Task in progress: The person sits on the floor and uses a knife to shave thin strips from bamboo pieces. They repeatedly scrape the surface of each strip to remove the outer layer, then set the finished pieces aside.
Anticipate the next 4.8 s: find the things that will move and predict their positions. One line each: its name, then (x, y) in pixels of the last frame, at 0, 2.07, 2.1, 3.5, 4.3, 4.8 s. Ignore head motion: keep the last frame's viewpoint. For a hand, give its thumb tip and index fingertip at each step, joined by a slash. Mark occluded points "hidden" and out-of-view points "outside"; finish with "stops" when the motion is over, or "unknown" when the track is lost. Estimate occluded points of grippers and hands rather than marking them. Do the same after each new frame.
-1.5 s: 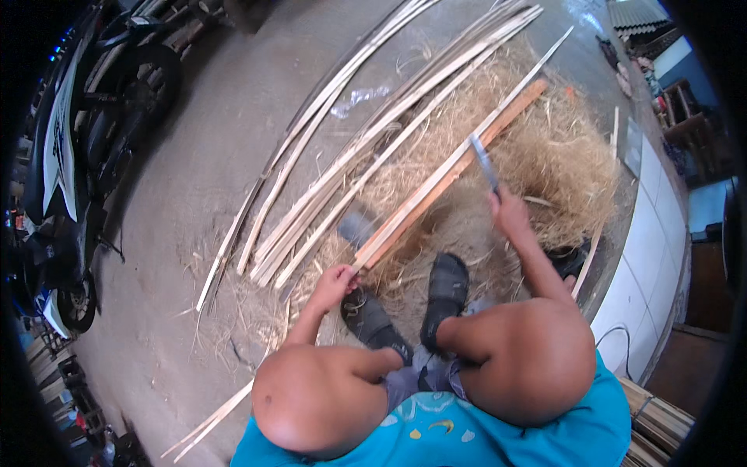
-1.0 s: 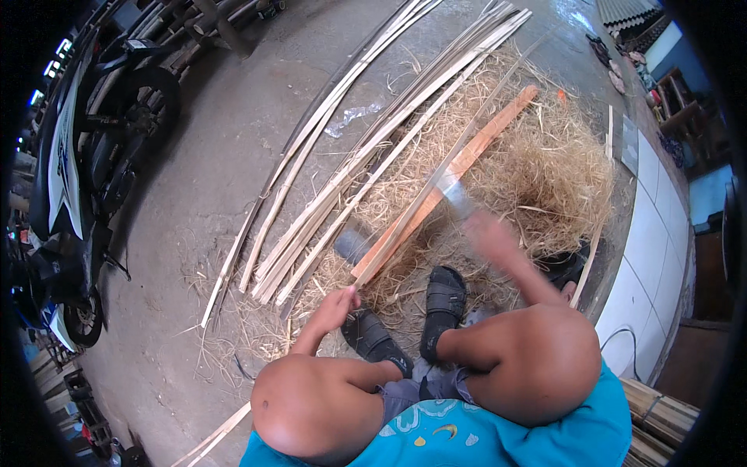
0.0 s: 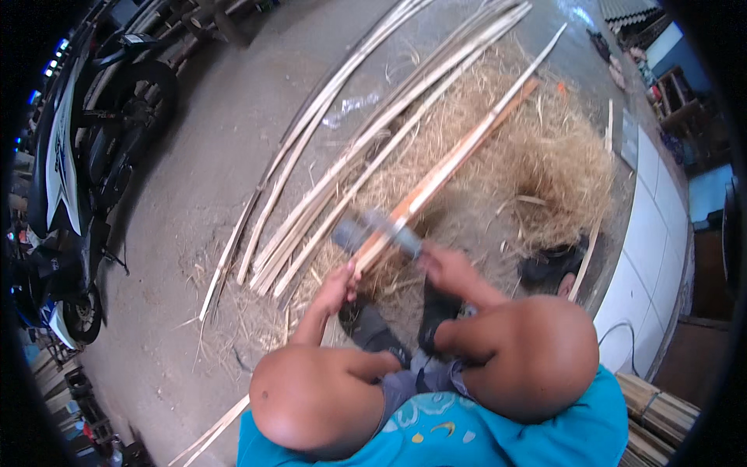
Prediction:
black-handled knife: (399, 237) (404, 234) (386, 263) (527, 152) (424, 215) (438, 208)
long pale bamboo strip: (427, 193) (415, 206) (410, 213) (395, 217) (394, 220) (398, 223)
left hand: (350, 263)/(358, 272) (331, 301)/(325, 304) (335, 300)/(329, 301) (320, 310)/(316, 315) (317, 306)/(319, 318) (330, 296)/(325, 298)
right hand: (423, 264)/(422, 242) (441, 253)/(440, 239) (419, 276)/(416, 261) (522, 175)/(530, 169) (458, 219)/(462, 206) (451, 236)/(452, 219)

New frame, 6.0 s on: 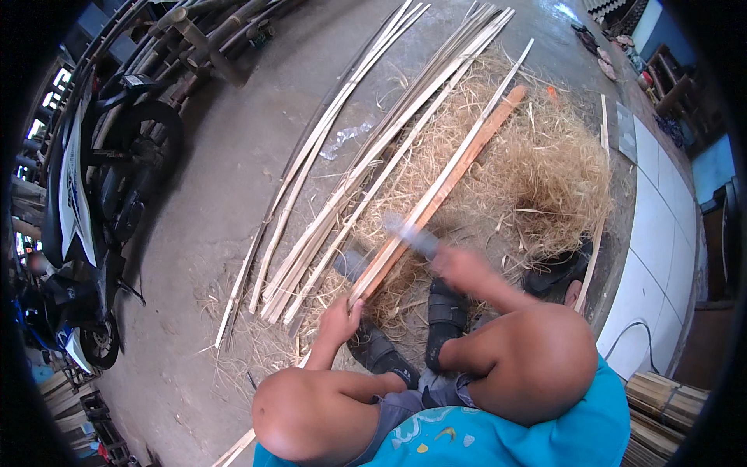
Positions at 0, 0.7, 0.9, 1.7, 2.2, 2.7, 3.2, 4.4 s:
black-handled knife: (418, 239) (466, 206) (398, 272) (443, 220) (442, 220) (441, 225) (443, 227) (449, 222)
long pale bamboo strip: (399, 237) (391, 263) (388, 260) (376, 274) (376, 275) (374, 283) (376, 282) (378, 270)
left hand: (355, 301)/(351, 302) (327, 329)/(327, 350) (343, 320)/(342, 336) (329, 300)/(335, 304) (353, 314)/(351, 310) (347, 316)/(344, 308) (337, 293)/(336, 296) (341, 309)/(340, 322)
right hand: (438, 262)/(438, 254) (469, 234)/(473, 225) (469, 228)/(473, 218) (460, 242)/(463, 228) (458, 246)/(461, 231) (457, 250)/(461, 234) (460, 255)/(463, 232) (457, 246)/(459, 233)

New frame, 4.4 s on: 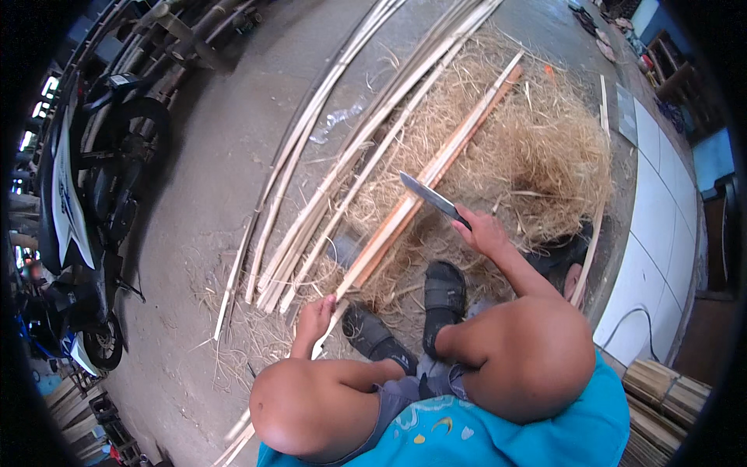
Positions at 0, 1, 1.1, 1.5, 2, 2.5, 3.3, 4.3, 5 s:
black-handled knife: (438, 201) (421, 196) (378, 270) (381, 261) (493, 147) (479, 150) (402, 230) (482, 161) (459, 173)
long pale bamboo strip: (368, 253) (362, 258) (367, 256) (364, 267) (355, 284) (355, 280) (349, 295) (335, 311) (324, 326)
left hand: (332, 296)/(332, 309) (343, 291)/(347, 304) (350, 291)/(352, 307) (341, 298)/(348, 322) (329, 316)/(329, 328) (341, 306)/(340, 314) (342, 298)/(345, 315) (326, 318)/(328, 330) (324, 317)/(326, 330)
right hand: (447, 226)/(448, 212) (442, 226)/(443, 212) (420, 255)/(419, 242) (440, 227)/(443, 215) (498, 171)/(502, 170) (491, 179)/(496, 176) (428, 245)/(425, 229) (484, 191)/(487, 181) (465, 203)/(466, 187)

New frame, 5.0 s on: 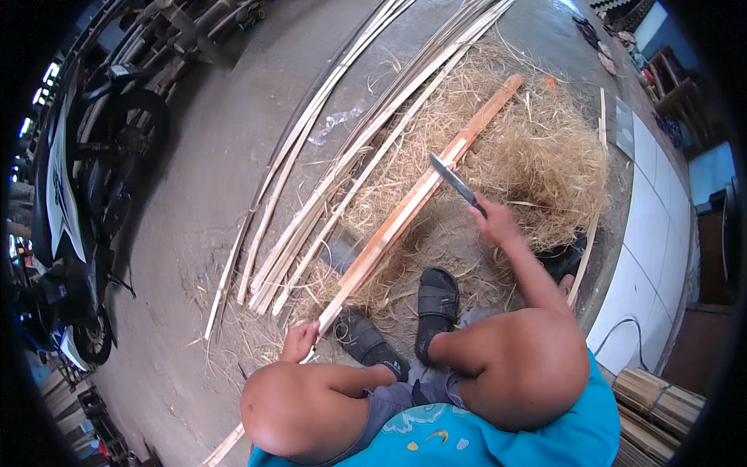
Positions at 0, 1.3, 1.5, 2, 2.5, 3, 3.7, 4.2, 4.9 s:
black-handled knife: (459, 186) (378, 292) (488, 171) (445, 203) (391, 251) (371, 290) (410, 224) (433, 214) (450, 199)
long pale bamboo strip: (316, 332) (343, 307) (334, 317) (313, 335) (317, 327) (323, 324) (312, 335) (314, 340) (295, 365)
left hand: (317, 323)/(318, 336) (350, 299)/(344, 305) (338, 314)/(337, 320) (316, 327)/(319, 341) (342, 300)/(339, 304) (350, 291)/(353, 306) (334, 303)/(336, 323) (330, 304)/(330, 320) (315, 334)/(314, 351)
right hand: (463, 216)/(465, 200) (419, 294)/(415, 276) (495, 198)/(499, 189) (451, 230)/(453, 217) (417, 277)/(414, 260) (400, 309)/(393, 290) (426, 246)/(427, 231) (453, 240)/(454, 224) (464, 226)/(468, 211)

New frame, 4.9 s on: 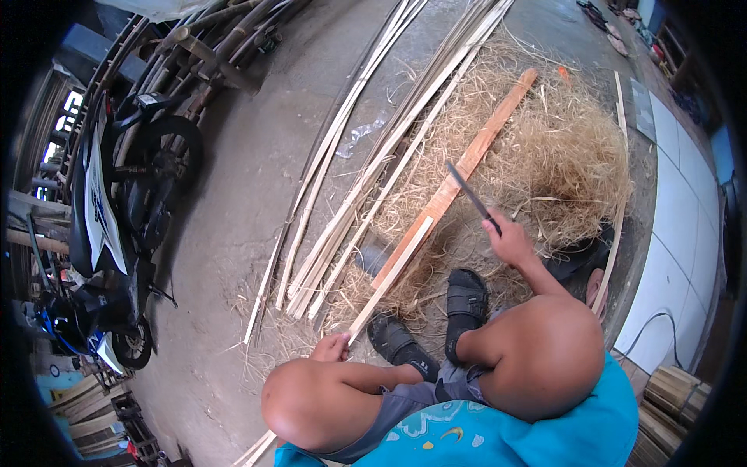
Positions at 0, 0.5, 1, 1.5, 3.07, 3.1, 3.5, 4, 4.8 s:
black-handled knife: (473, 198) (461, 220) (476, 212) (473, 211) (466, 226) (468, 225) (460, 200) (458, 216) (465, 214)
long pale bamboo strip: (328, 364) (300, 366) (272, 416) (274, 417) (330, 344) stops
long pale bamboo strip: (390, 181) (390, 181) (390, 181) (390, 181) (390, 181) (390, 181) (390, 181) (390, 181) (422, 95)
orange wooden plank: (454, 179) (454, 179) (454, 179) (454, 179) (454, 179) (462, 180) (462, 163) stops
short grey cylinder: (373, 258) (373, 258) (373, 258) (373, 258) (371, 266) (372, 262) (383, 240) stops
left hand: (348, 334)/(347, 351) (324, 353)/(326, 356) (330, 365)/(329, 366) (334, 365)/(334, 371) (397, 287)/(375, 271) (402, 282)/(379, 266) (419, 255)/(395, 243) (355, 263)/(343, 255) (341, 192)/(342, 206)
right hand: (487, 224)/(491, 210) (476, 245)/(477, 230) (489, 234)/(490, 218) (485, 234)/(488, 217) (480, 259)/(487, 235) (478, 260)/(486, 236) (466, 237)/(474, 218) (471, 247)/(477, 226) (469, 249)/(484, 227)

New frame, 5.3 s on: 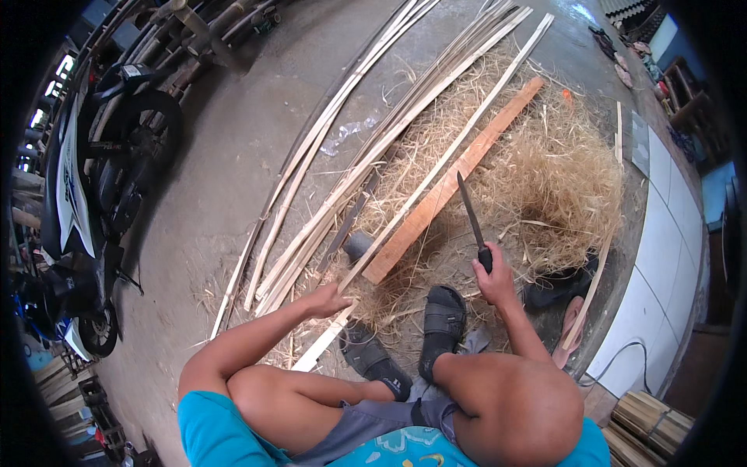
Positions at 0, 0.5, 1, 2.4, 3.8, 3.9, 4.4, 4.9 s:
black-handled knife: (473, 219) (456, 222) (463, 206) (454, 246) (432, 234) (434, 222) (411, 258) (391, 288)
long pale bamboo strip: (433, 174) (442, 179) (439, 178) (409, 151) (400, 176) stops
tapered pale bamboo strip: hidden hidden hidden hidden (452, 196) (456, 183) stops
left hand: (350, 298)/(341, 291) (347, 305)/(342, 318) (342, 308)/(331, 318) (311, 256)/(306, 264) (467, 180)/(459, 183) (462, 174)/(457, 181) (465, 171)/(462, 176) (470, 170)/(460, 174)
right hand: (476, 263)/(486, 244) (469, 254)/(475, 241) (471, 237)/(479, 226) (464, 277)/(469, 259) (452, 279)/(449, 273) (448, 267)/(448, 261) (437, 284)/(435, 290) (424, 316)/(423, 314)

